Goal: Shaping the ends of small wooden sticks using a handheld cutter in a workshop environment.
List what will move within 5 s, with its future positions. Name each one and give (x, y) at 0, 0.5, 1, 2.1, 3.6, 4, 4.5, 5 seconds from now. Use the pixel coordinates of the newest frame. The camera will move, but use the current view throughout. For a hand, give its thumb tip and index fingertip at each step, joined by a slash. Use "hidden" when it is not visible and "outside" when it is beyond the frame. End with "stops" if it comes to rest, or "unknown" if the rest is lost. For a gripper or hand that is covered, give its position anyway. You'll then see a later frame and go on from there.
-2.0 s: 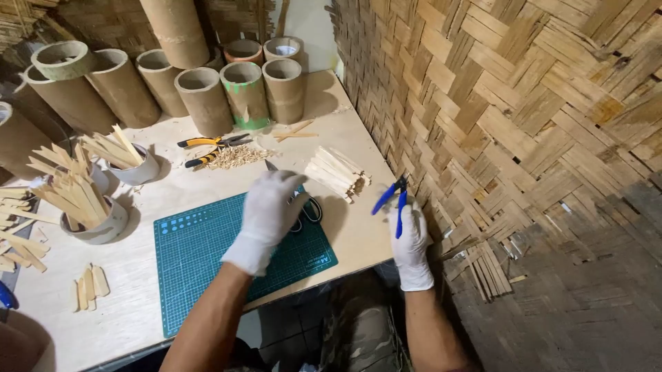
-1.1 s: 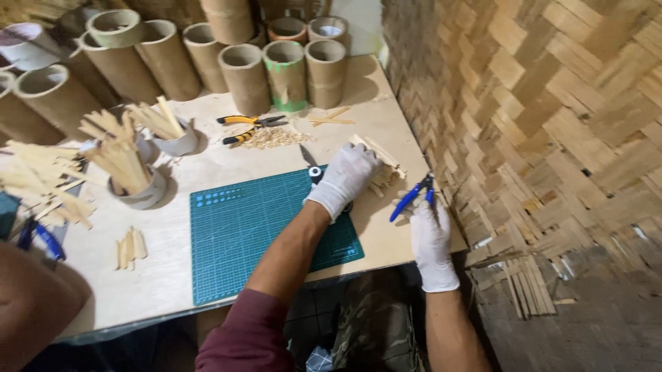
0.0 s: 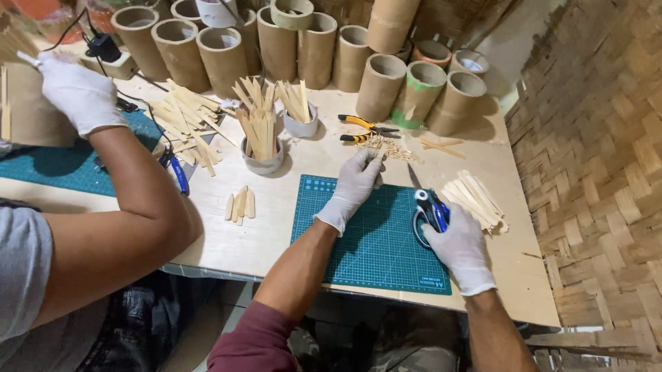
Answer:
blue-handled cutter: (438, 212) (484, 193) (430, 153) (408, 172) stops
wooden craft stick: (376, 165) (369, 167) (369, 159) (380, 176) (386, 180) stops
black and white scissors: (423, 204) (446, 223) stops
left hand: (379, 158)/(382, 162) (377, 157)/(377, 156) (372, 152)/(373, 153) (386, 161)/(384, 158) (393, 169)/(391, 160) stops
right hand: (419, 229)/(443, 212) (484, 194)/(473, 182) (463, 144)/(415, 144) (390, 180)/(396, 185) (400, 173)/(402, 167) (400, 174)/(402, 169) (403, 173)/(405, 175) (403, 176)/(407, 180)

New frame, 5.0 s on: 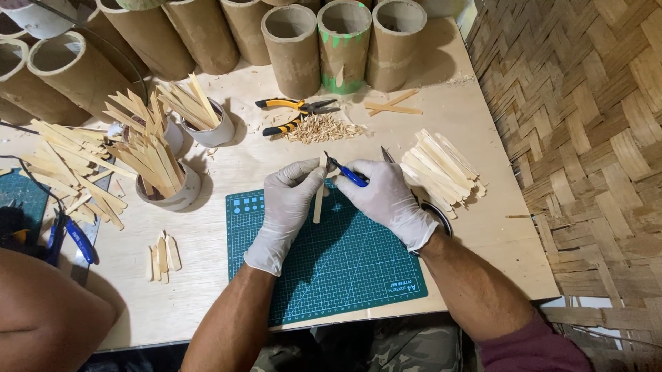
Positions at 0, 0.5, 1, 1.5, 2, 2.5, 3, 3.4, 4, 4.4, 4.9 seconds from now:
blue-handled cutter: (348, 174) (345, 172) (345, 172) (338, 176) (337, 175) (332, 173) (346, 164) (349, 160) (350, 160) (357, 154) (354, 159)
wooden craft stick: (321, 189) (318, 190) (318, 189) (312, 180) (310, 179) (309, 179) (325, 186) (332, 184) (333, 186) (317, 168) (327, 177)
left hand: (323, 171)/(322, 160) (322, 171)/(320, 158) (322, 170)/(322, 158) (352, 187)/(338, 168) (351, 187)/(334, 168) (346, 186)/(329, 169) (346, 174)/(323, 151) (339, 170)/(335, 171) (338, 171)/(336, 174) (321, 160)/(324, 164) (331, 162)/(327, 160)
right hand: (336, 179)/(344, 180) (334, 179)/(345, 184) (333, 176)/(343, 180) (336, 185)/(336, 146) (330, 187)/(328, 147) (329, 188)/(325, 161) (342, 171)/(347, 164) (341, 167)/(352, 162) (345, 161)/(355, 164) (343, 156)/(357, 157) (344, 163)/(351, 161)

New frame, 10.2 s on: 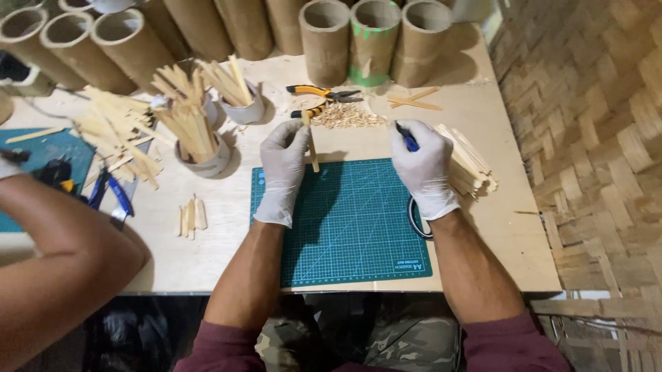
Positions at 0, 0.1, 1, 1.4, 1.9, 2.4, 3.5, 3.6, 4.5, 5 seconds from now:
blue-handled cutter: (407, 136) (405, 138) (409, 129) (461, 118) (442, 130) (441, 118) (380, 147) stops
wooden craft stick: hidden hidden hidden hidden hidden (419, 144) (352, 159) stops
left hand: (308, 128)/(304, 123) (307, 128)/(302, 122) (173, 131)/(156, 124) (334, 127)/(335, 114) (369, 155)/(373, 145) (369, 152)/(368, 136) (356, 146)/(354, 136) (356, 147)/(355, 136) stops
right hand: (393, 127)/(393, 127) (392, 129)/(392, 130) (397, 125)/(401, 126) (455, 127)/(457, 137) (451, 147)/(445, 142) (413, 136)/(420, 130) (364, 147)/(374, 162) (363, 147)/(370, 162) (363, 147)/(372, 147) (364, 149)/(372, 145)

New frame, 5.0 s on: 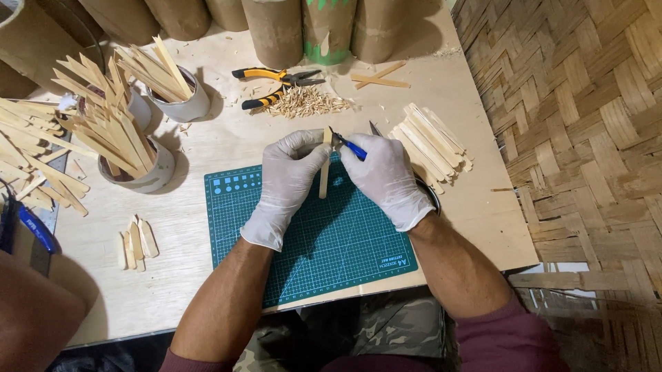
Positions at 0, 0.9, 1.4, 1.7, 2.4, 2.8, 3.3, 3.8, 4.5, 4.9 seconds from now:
left hand: (330, 150)/(325, 135) (334, 151)/(328, 136) (338, 151)/(332, 138) (339, 147)/(332, 137) (317, 130)/(324, 126) (324, 138)/(318, 132) (328, 144)/(323, 134) stops
right hand: (334, 148)/(342, 142) (340, 149)/(348, 153) (343, 142)/(356, 155) (346, 142)/(356, 154) (342, 135)/(360, 151) (335, 138)/(352, 150) (333, 140)/(346, 150) (327, 139)/(347, 155) (329, 140)/(345, 151) (331, 142)/(343, 150)

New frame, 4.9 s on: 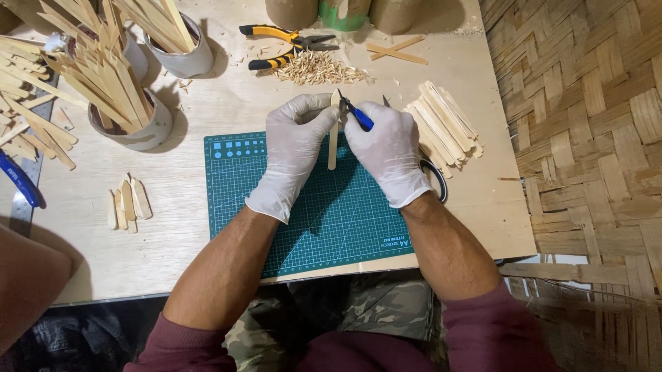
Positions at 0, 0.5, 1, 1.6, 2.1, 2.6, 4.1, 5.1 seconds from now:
blue-handled cutter: (358, 114) (357, 115) (357, 114) (355, 114) (356, 114) (357, 114) (362, 106) (383, 127)
wooden craft stick: (333, 130) (333, 131) (334, 130) (332, 132) (331, 132) (331, 133) (339, 127) (307, 116)
left hand: (343, 112)/(337, 98) (342, 113)/(337, 98) (343, 114)/(337, 100) (341, 113)/(338, 99) (338, 113)/(337, 100) (338, 114)/(337, 101) (348, 106)/(340, 100) (307, 95)/(297, 75)
right hand: (343, 111)/(355, 122) (342, 111)/(356, 124) (348, 117)/(359, 126) (346, 117)/(358, 129) (345, 117)/(360, 132) (346, 116)/(359, 129) (354, 100)/(366, 117) (369, 117)/(371, 115)

